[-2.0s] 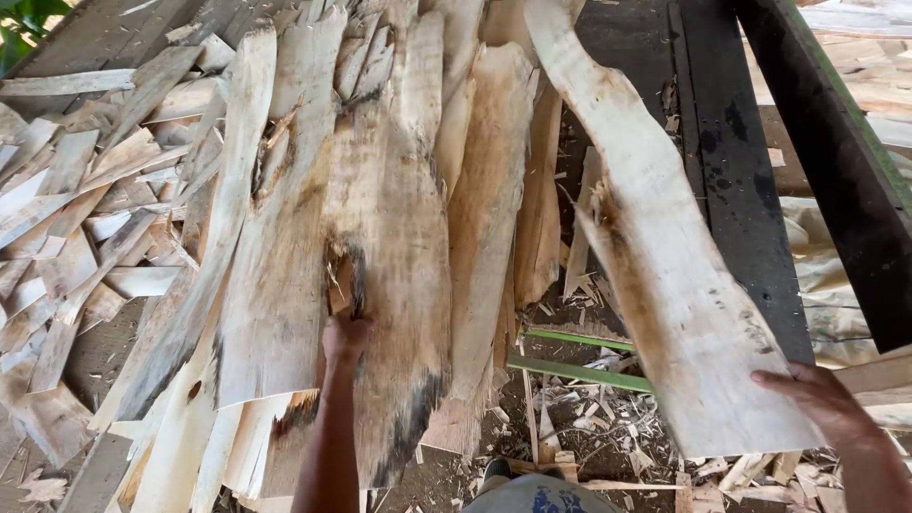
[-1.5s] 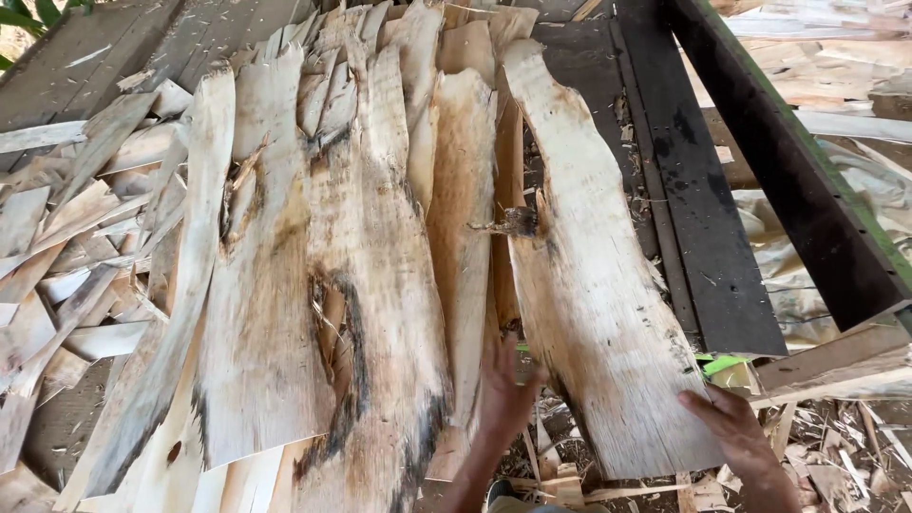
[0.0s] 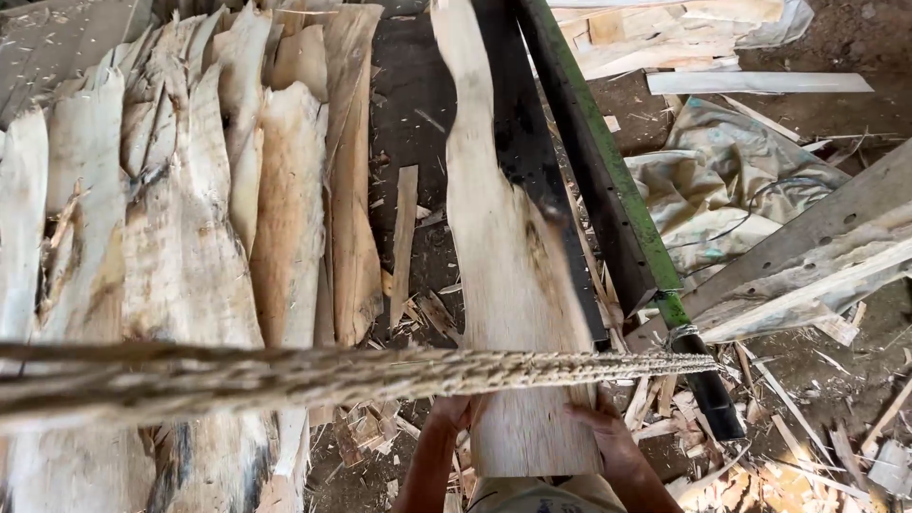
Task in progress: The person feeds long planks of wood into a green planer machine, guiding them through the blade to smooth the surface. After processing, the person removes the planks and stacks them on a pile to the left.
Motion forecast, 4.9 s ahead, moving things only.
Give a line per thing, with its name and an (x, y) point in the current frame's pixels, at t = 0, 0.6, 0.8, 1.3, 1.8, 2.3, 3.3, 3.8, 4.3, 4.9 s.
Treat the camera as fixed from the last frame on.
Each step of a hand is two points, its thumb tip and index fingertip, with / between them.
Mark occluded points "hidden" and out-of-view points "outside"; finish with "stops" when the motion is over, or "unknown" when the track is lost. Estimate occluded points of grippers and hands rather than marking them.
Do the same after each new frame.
pale wavy-edged wood veneer sheet: (499, 235) (520, 220) (531, 212) (534, 198) (525, 200) (523, 169) (508, 167) (489, 166) (483, 143) (524, 183)
green cutter blade lever with black handle: (606, 164) (606, 164) (606, 164) (588, 148) (569, 164) (578, 149) (569, 168) (579, 160) (585, 161) (591, 165)
left hand: (492, 377)/(482, 360) (542, 372)/(518, 352) (558, 369)/(530, 347) (565, 371)/(536, 348) (566, 374)/(537, 347) (555, 310)/(531, 281) (529, 293)/(514, 265) (531, 328)/(486, 295) (491, 312)/(482, 293) (531, 345)/(511, 317)
right hand: (571, 407)/(569, 395) (632, 388)/(635, 375) (667, 365)/(657, 369) (658, 385)/(668, 319) (638, 390)/(647, 334) (645, 371)/(655, 312) (647, 394)/(650, 337) (646, 386)/(655, 325) stops

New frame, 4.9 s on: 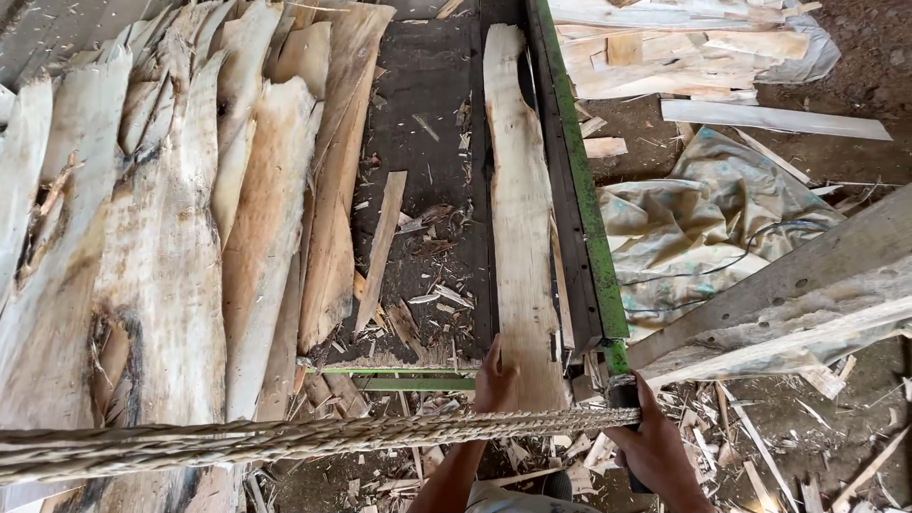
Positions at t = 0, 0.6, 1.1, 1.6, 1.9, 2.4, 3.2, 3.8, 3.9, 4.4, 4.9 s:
pale wavy-edged wood veneer sheet: (522, 200) (529, 190) (514, 236) (453, 318) (439, 328) (329, 323) (363, 284) (388, 273) (439, 273) (485, 273) (528, 238)
green cutter blade lever with black handle: (584, 192) (581, 186) (575, 179) (585, 191) (571, 187) (579, 195) (577, 234) (583, 203) (580, 205) (577, 202) (580, 196)
left hand: (508, 365)/(493, 334) (520, 344)/(508, 312) (486, 390)/(478, 353) (300, 393)/(295, 398) (418, 404)/(433, 410) (282, 347)/(270, 343) (281, 286)/(269, 283) (383, 323)/(386, 322) (443, 329)/(457, 326) (454, 414)/(443, 398) (513, 355)/(506, 334)
right hand: (604, 426)/(631, 372) (616, 428)/(634, 366) (614, 412)/(642, 364) (616, 430)/(644, 368) (611, 429)/(635, 368) (614, 433)/(635, 365) (605, 426)/(620, 384) (616, 429)/(635, 390) (617, 430)/(632, 388) (614, 431)/(633, 372) (624, 435)/(640, 367)

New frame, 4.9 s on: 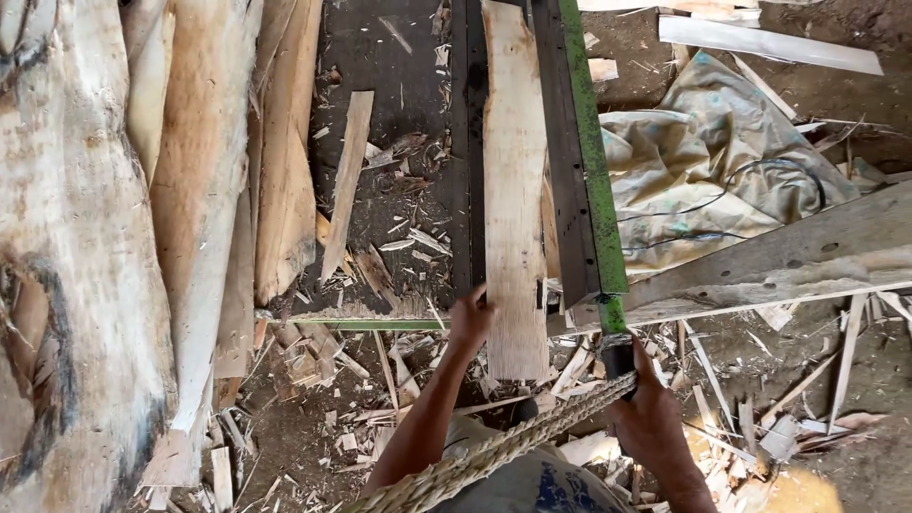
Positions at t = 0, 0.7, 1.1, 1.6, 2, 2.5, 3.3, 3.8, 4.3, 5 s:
pale wavy-edged wood veneer sheet: (514, 178) (515, 145) (513, 142) (503, 129) (497, 146) (489, 133) (522, 151) (517, 129) (501, 129) (506, 171)
green cutter blade lever with black handle: (589, 135) (569, 135) (575, 137) (563, 132) (576, 126) (585, 130) (587, 132) (587, 115) (552, 132) (586, 142)
left hand: (491, 306)/(484, 283) (499, 251)/(492, 234) (498, 254)/(491, 237) (484, 257)/(482, 237) (516, 288)/(486, 252) (514, 294)/(489, 261) (510, 289)/(498, 251) (511, 279)/(498, 241) (510, 281)/(488, 248) (499, 334)/(501, 317)
right hand: (613, 401)/(633, 331) (598, 390)/(621, 326) (594, 370)/(618, 322) (586, 377)/(591, 349) (592, 380)/(605, 350) (593, 384)/(611, 351) (601, 384)/(626, 341) (609, 373)/(631, 331) (574, 376)/(590, 351) (615, 387)/(599, 361)

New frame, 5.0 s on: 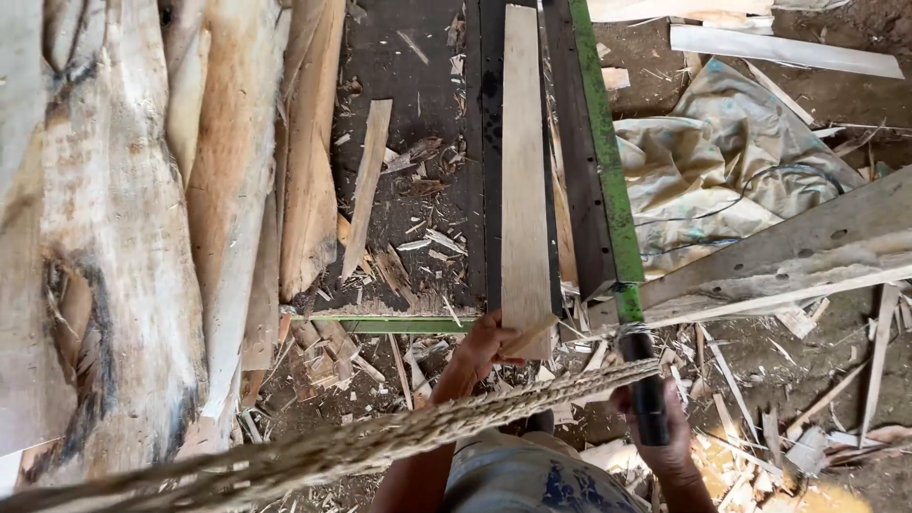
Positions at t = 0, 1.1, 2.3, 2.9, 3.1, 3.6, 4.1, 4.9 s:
pale wavy-edged wood veneer sheet: (524, 171) (517, 190) outside stops
wide wood veneer sheet with dark knot hole: (114, 214) (114, 214) (114, 214) (114, 214) (114, 214) (129, 210) (152, 221) (395, 187)
green cutter blade lever with black handle: (601, 143) (613, 128) stops
left hand: (520, 332)/(521, 317) (492, 340)/(487, 349) (399, 335)/(398, 322) (335, 370)/(328, 355) (271, 374)/(247, 362) (191, 360)/(145, 356) (170, 345)/(155, 343) (392, 344)/(385, 344)
right hand: (636, 381)/(620, 357) (551, 385)/(556, 393) (429, 303)/(422, 279) (450, 384)/(445, 381) (430, 388)/(427, 387) (227, 357)/(247, 312) (219, 343)/(269, 297) (464, 312)/(477, 284)

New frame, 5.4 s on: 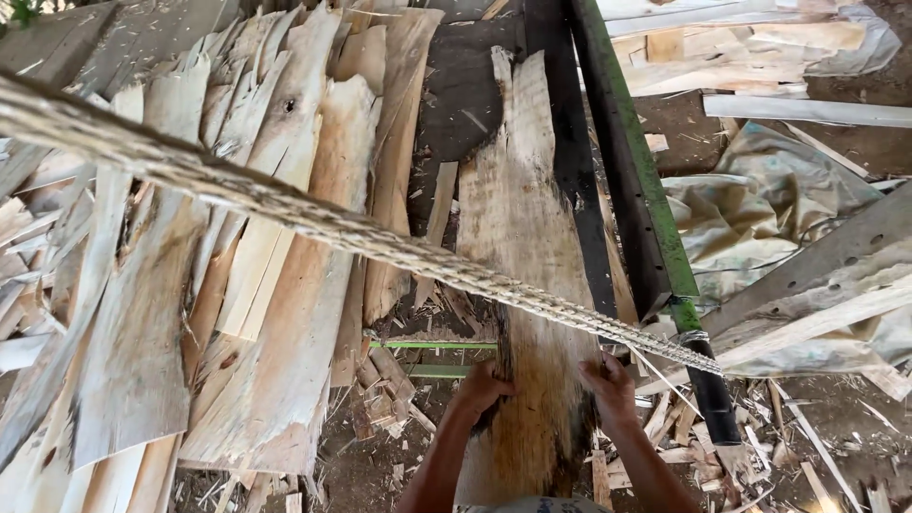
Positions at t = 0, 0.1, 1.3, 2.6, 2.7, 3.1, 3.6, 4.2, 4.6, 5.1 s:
wide wood veneer sheet with dark knot hole: (524, 249) (527, 245) (541, 205) (538, 176) (537, 175) (521, 177) (516, 190) (525, 191) (529, 193) (540, 203)
green cutter blade lever with black handle: (637, 164) (637, 164) (630, 167) (619, 183) (606, 192) (619, 186) (609, 190) (617, 191) (626, 196) (628, 199)
left hand: (521, 388)/(513, 376) (525, 389)/(516, 376) (534, 357)/(532, 331) (547, 305)/(546, 292) (543, 307)/(544, 289) (531, 311)/(506, 284) (556, 313)/(534, 288) (487, 301)/(492, 285) (514, 317)/(507, 300) (535, 335)/(508, 303)
right hand: (583, 365)/(586, 356) (589, 366)/(594, 363) (687, 387)/(699, 345) (671, 405)/(676, 372) (643, 422)/(653, 395) (677, 420)/(679, 382) (656, 424)/(668, 390) (657, 414)/(672, 387) (667, 414)/(679, 384) (675, 413)/(682, 375)

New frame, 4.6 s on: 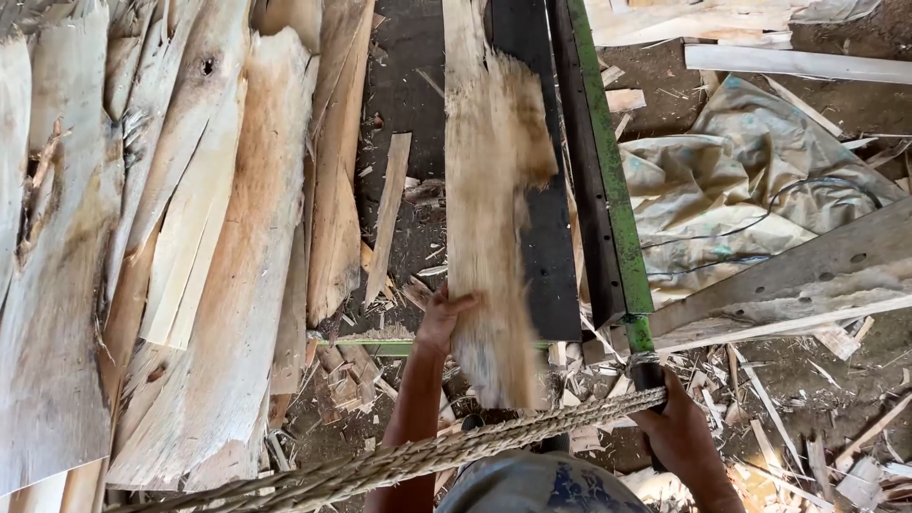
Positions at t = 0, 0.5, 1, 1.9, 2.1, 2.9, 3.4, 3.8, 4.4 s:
wide wood veneer sheet with dark knot hole: (487, 178) (505, 186) (504, 187) (519, 205) (539, 209) (540, 201) (537, 182) (546, 178) (529, 177)
green cutter blade lever with black handle: (610, 164) (612, 167) (610, 168) (608, 156) (613, 158) (602, 156) (599, 162) (604, 164) (586, 173)
left hand: (480, 299)/(475, 277) (503, 315)/(477, 278) (500, 315)/(471, 276) (516, 357)/(480, 324) (523, 367)/(490, 334) (549, 333)/(514, 302) (544, 297)/(512, 263) (549, 279)/(516, 252) (538, 283)/(509, 252)
right hand: (631, 407)/(646, 375) (639, 408)/(651, 366) (636, 410)/(652, 368) (642, 416)/(657, 373) (643, 409)/(649, 374) (626, 388)/(644, 361) (629, 397)/(649, 356) (635, 395)/(653, 358) (622, 405)/(626, 380)

